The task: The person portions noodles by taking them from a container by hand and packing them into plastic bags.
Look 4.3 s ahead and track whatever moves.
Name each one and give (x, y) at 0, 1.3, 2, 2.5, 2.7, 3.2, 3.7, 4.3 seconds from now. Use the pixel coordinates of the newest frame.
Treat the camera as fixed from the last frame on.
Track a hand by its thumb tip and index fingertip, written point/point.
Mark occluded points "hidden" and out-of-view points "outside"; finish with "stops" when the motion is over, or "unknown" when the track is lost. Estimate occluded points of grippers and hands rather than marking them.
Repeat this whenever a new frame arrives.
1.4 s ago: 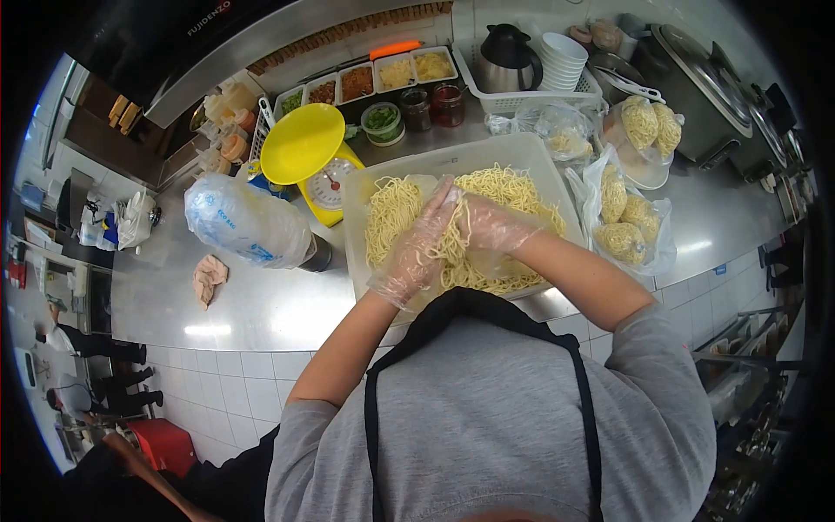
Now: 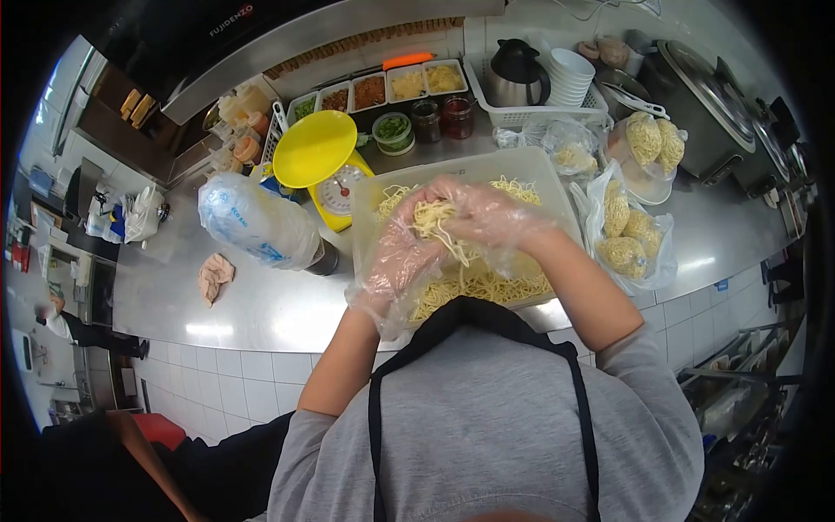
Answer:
clear plastic bag of noodles: (433, 241) (410, 235) (426, 241) (433, 251) (428, 250) (418, 244) (428, 242) (409, 230)
handful of yellow noodles: (436, 219) (411, 221) (419, 217) (479, 65) (505, 117) (424, 229) (471, 85) (423, 226)
left hand: (451, 239)/(438, 191) (393, 242)/(394, 204) (432, 246)/(431, 207) (415, 254)/(409, 222) (414, 243)/(411, 219) (373, 235)/(384, 224) (395, 248)/(393, 203) (383, 234)/(376, 183)
right hand: (445, 232)/(429, 197) (435, 277)/(412, 189) (412, 237)/(392, 193) outside (474, 141)/(470, 120) (438, 244)/(432, 207) (497, 39)/(482, 31) (434, 263)/(420, 206)

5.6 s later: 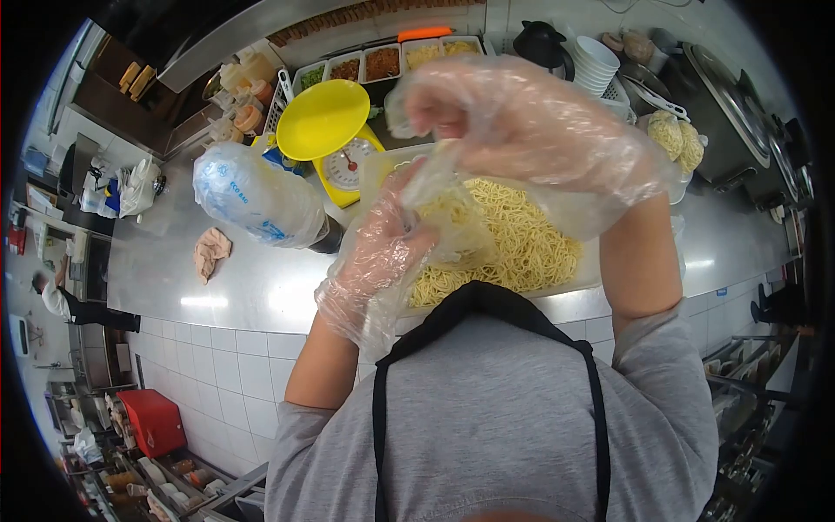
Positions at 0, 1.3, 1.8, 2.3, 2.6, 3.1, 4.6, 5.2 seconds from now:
clear plastic bag of noodles: (450, 219) (342, 90) (334, 96) (338, 98) (410, 150) (462, 194) (466, 217) (346, 100)
handful of yellow noodles: hidden hidden hidden (514, 203) (509, 209) (571, 68) (614, 70) hidden
left hand: (434, 236)/(424, 174) (308, 64)/(286, 46) (306, 73)/(273, 69) (297, 79)/(275, 55) (358, 107)/(350, 65) (437, 209)/(435, 148) (464, 215)/(468, 194) (305, 51)/(297, 29)
right hand: (444, 144)/(432, 130) (496, 194)/(492, 171) (483, 241)/(489, 215) (511, 206)/(519, 190) (508, 216)/(512, 202) outside outside (500, 233)/(516, 212)

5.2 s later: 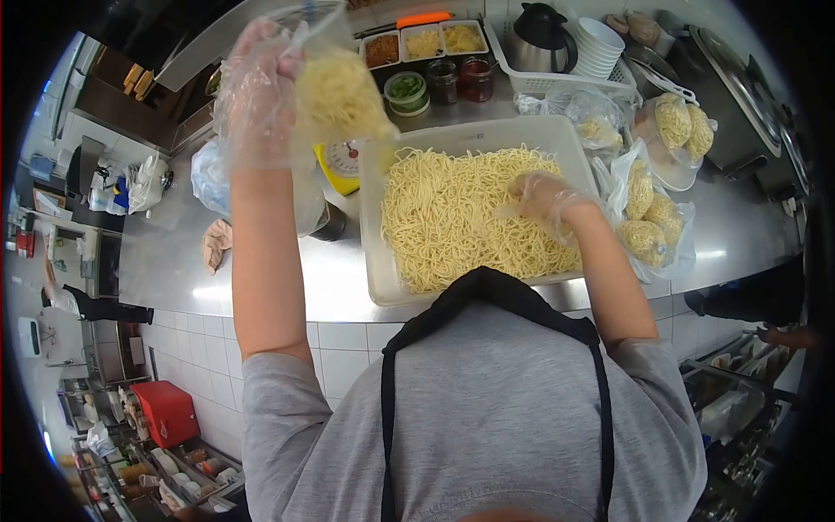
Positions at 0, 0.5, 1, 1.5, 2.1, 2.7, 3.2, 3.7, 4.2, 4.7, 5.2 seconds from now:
clear plastic bag of noodles: (334, 89) (319, 94) (316, 92) (327, 93) (453, 189) (441, 176) (431, 197) (440, 258) (452, 234) (443, 221) (430, 212)
left hand: (289, 45)/(282, 23) (275, 70)/(248, 62) (276, 69)/(248, 64) (282, 65)/(260, 42) (377, 158)/(392, 132) (394, 192)/(394, 173) (395, 167)/(383, 161) (431, 232)/(450, 175) (456, 214)/(482, 193) (448, 210)/(453, 181) (445, 190)/(455, 161)
right hand: (501, 218)/(518, 197) (503, 210)/(518, 194) (502, 211)/(521, 200) (504, 203)/(521, 179) (510, 180)/(500, 150) (488, 181)/(475, 155) (452, 171)/(441, 122) (411, 199)/(388, 186) (462, 172)/(432, 135) (432, 167)/(423, 149) (437, 182)/(421, 156)

